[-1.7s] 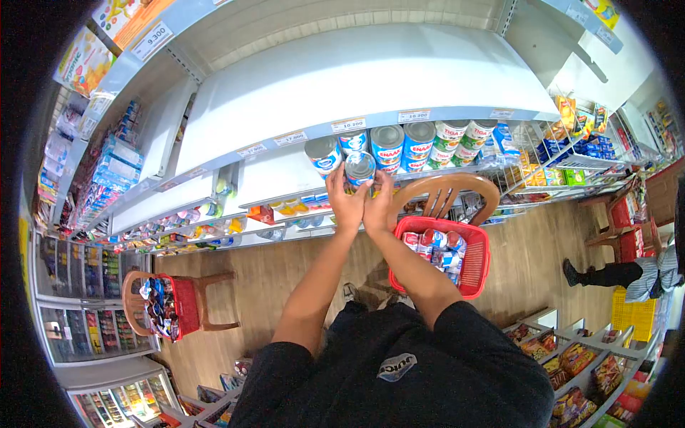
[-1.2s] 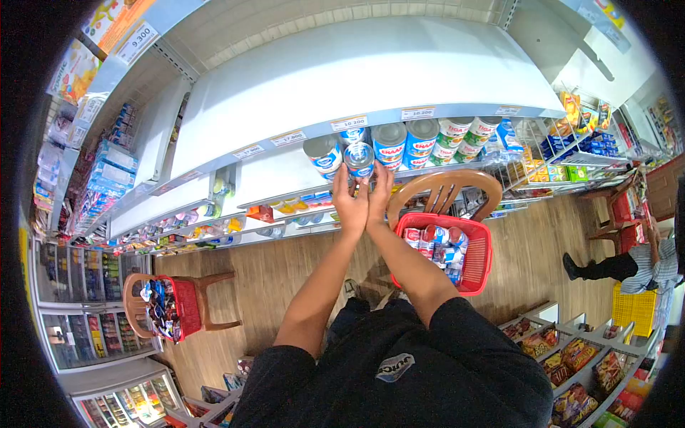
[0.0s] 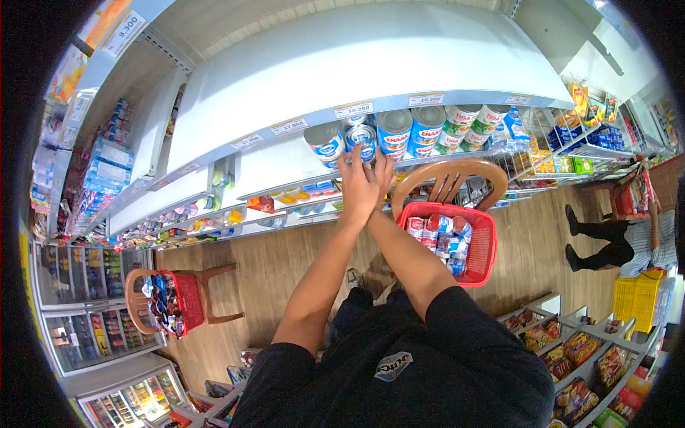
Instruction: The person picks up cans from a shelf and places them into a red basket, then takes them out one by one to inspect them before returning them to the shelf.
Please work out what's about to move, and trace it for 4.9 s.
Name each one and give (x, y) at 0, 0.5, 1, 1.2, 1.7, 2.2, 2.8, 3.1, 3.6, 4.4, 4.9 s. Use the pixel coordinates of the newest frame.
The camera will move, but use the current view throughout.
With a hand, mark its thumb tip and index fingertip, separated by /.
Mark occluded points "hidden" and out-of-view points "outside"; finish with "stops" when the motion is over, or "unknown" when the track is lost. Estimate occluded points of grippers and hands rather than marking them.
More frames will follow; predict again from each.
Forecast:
blue and white condensed milk can: hidden hidden hidden hidden hidden hidden (444, 225) (444, 225) (444, 225) (440, 233) (450, 254)
left hand: (368, 163)/(360, 143) (360, 172)/(352, 155) (366, 163)/(361, 140) (368, 165)/(362, 142) (362, 171)/(359, 150) (364, 172)/(363, 152) (391, 262)/(393, 260) (417, 247)/(415, 247) (446, 218)/(434, 222) (442, 226)/(438, 227) (460, 230)/(461, 237)
right hand: (360, 161)/(376, 145) (363, 167)/(380, 151) (364, 170)/(378, 151) (364, 170)/(380, 150) (364, 171)/(371, 145) (365, 172)/(372, 149) (433, 300)/(439, 297) (440, 302)/(441, 303) (451, 238)/(442, 241) (450, 232)/(442, 238) (452, 258)/(451, 262)

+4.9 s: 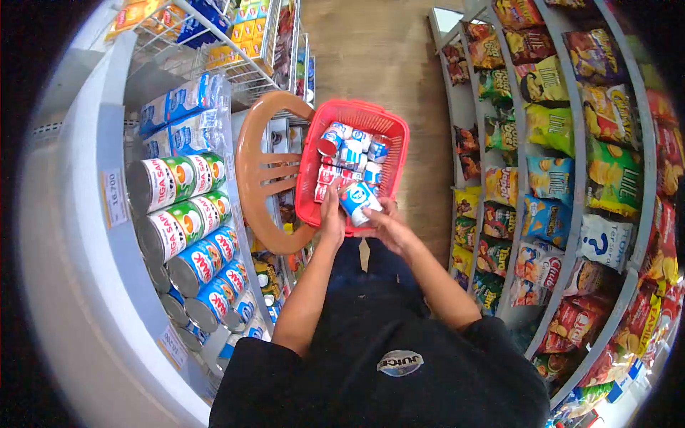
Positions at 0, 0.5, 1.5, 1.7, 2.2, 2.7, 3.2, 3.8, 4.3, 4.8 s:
blue and white condensed milk can: (360, 202) (369, 210) (282, 328) (258, 353) (225, 345) (222, 334) stops
left hand: (330, 185)/(339, 173) (340, 178)/(360, 161) (305, 334)/(246, 346) (282, 362)/(232, 378) (244, 351)/(208, 365) (234, 341)/(212, 354) (232, 341)/(207, 357) (317, 324)/(304, 329) (331, 236)/(334, 230) (331, 203)/(336, 203)
right hand: (366, 206)/(371, 198) (362, 226)/(384, 196) (317, 332)/(262, 307) (283, 350)/(240, 333) (241, 340)/(224, 326) (244, 335)/(227, 323) (245, 334)/(228, 317) (337, 247)/(330, 235) (386, 174)/(388, 174) (379, 205)/(376, 209)

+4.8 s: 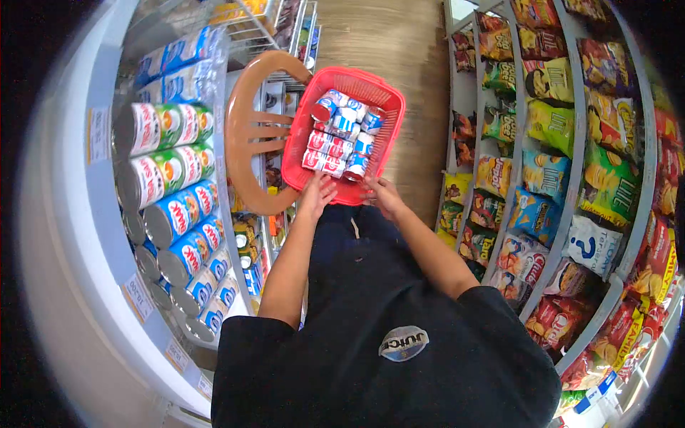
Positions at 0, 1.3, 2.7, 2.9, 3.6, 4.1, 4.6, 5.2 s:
blue and white condensed milk can: (355, 168) (358, 156) (314, 210) (296, 265) (239, 325) (225, 309) (218, 305) (216, 304)
left hand: (318, 168)/(323, 169) (339, 142)/(343, 138) (269, 241)/(250, 182) (313, 283)/(244, 264) (252, 326)/(223, 342) (237, 313)/(209, 327) (229, 305)/(206, 322) (226, 308)/(202, 320)
right hand: (367, 174)/(363, 178) (366, 141)/(362, 137) (330, 255)/(313, 184) (327, 303)/(282, 248) (252, 327)/(223, 322) (238, 310)/(212, 297) (233, 306)/(215, 296) (231, 305)/(216, 296)

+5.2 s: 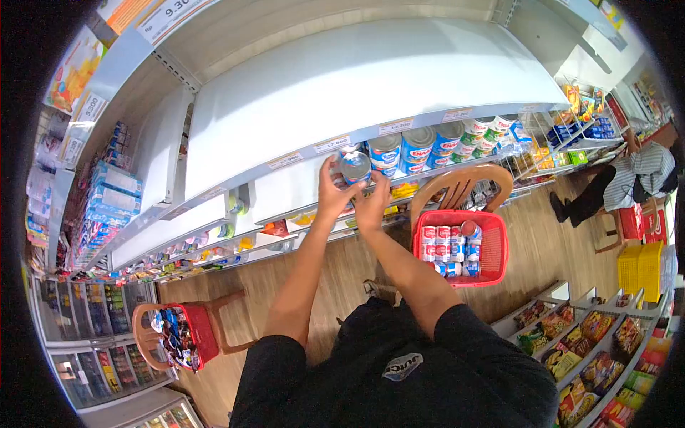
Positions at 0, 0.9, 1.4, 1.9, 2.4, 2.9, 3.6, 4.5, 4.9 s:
blue and white condensed milk can: (454, 270) (454, 270) (454, 270) (454, 270) (451, 271) (467, 266) (499, 306) (428, 201) (386, 175)
left hand: (364, 179)/(335, 153) (381, 248)/(377, 239) (445, 258)/(441, 257) (449, 264)/(441, 257) (444, 275)/(440, 259) (461, 254)/(455, 261) (489, 285)/(490, 293) (415, 195)/(430, 191) (381, 197)/(373, 163)
right hand: (360, 184)/(375, 170) (446, 279)/(454, 274) (469, 279)/(466, 283) (448, 261)/(440, 256) (443, 277)/(441, 264) (453, 263)/(446, 275) (476, 300)/(483, 311) (405, 220)/(440, 218) (376, 208)/(406, 183)

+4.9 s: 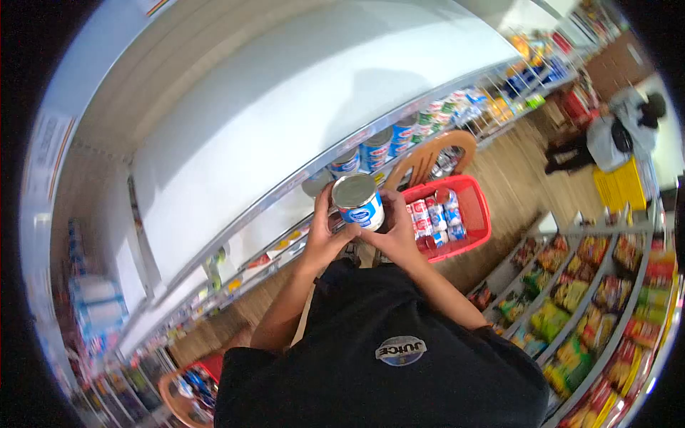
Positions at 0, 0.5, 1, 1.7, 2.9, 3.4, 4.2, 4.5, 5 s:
blue and white condensed milk can: (359, 202) (313, 191) (313, 182) stops
left hand: (357, 219)/(336, 181) (331, 198)/(292, 182) (330, 183)/(295, 170) (332, 185)/(295, 175) (333, 192)/(303, 173) (331, 192)/(304, 178) (338, 216)/(310, 204) (377, 257)/(378, 247) (431, 222)/(423, 220)
right hand: (354, 227)/(376, 190) (327, 206)/(336, 178) (325, 198)/(334, 174) (328, 200)/(339, 175) (349, 181)/(367, 164) (347, 178)/(364, 161) (369, 208)/(378, 193) (411, 245)/(414, 246) (454, 245)/(445, 247)

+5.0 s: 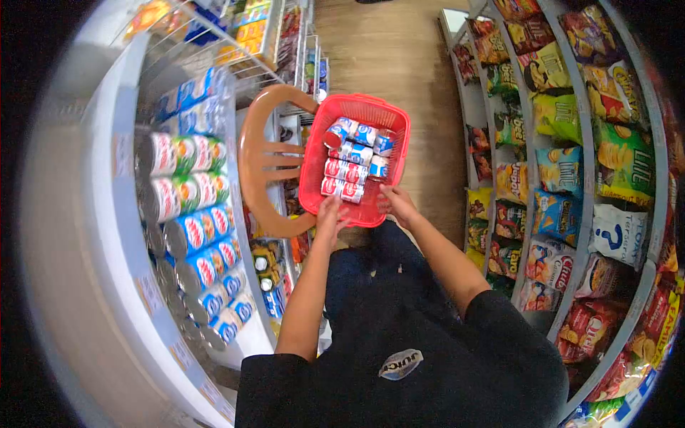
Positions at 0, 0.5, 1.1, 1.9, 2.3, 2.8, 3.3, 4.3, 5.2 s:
blue and white condensed milk can: (335, 136) (337, 132) (345, 143) (346, 209) (294, 284) (254, 322) (238, 307) (224, 302) (218, 306)
left hand: (338, 194)/(335, 193) (336, 132)/(332, 144) (343, 144)/(339, 146) (335, 203)/(334, 188) (298, 287)/(272, 264) (264, 328)/(233, 326) (249, 305)/(230, 320) (244, 296)/(226, 317) (242, 305)/(220, 310)
right hand: (381, 182)/(379, 187) (358, 128)/(357, 139) (358, 126)/(358, 132) (354, 215)/(359, 197) (307, 305)/(302, 262) (275, 322)/(246, 294) (255, 307)/(228, 285) (242, 300)/(224, 283) (236, 304)/(220, 289)

